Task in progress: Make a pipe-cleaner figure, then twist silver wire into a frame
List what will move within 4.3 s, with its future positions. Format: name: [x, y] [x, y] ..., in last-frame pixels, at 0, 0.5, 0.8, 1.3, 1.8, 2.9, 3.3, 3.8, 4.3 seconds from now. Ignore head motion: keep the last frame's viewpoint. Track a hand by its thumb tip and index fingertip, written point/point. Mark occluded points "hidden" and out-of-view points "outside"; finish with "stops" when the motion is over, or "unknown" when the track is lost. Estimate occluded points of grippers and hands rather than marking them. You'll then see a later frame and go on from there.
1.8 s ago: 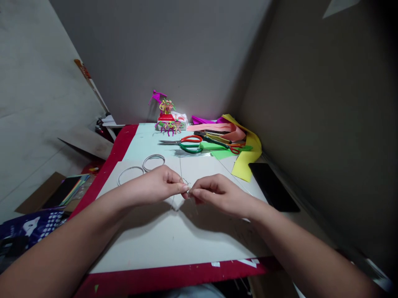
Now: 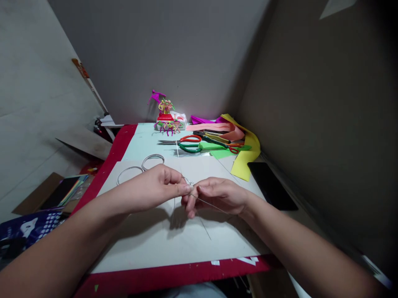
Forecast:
twisted silver wire frame: [190, 187] [190, 194] [190, 197] [186, 188] [188, 188] [189, 186] [188, 188] [185, 179] [188, 180]
left hand: [198, 191]/[191, 208] [195, 203]/[191, 216] [194, 206]/[191, 221] [191, 192]/[186, 206] [192, 192]/[189, 207] [193, 188]/[190, 204] [197, 198]/[195, 214] [188, 181]/[186, 191] [191, 182]/[192, 192]
right hand: [201, 187]/[192, 207] [200, 219]/[193, 214] [197, 227]/[200, 215] [194, 197]/[195, 204] [206, 196]/[193, 204] [199, 191]/[195, 203] [204, 205]/[196, 213] [193, 181]/[195, 185] [204, 164]/[200, 181]

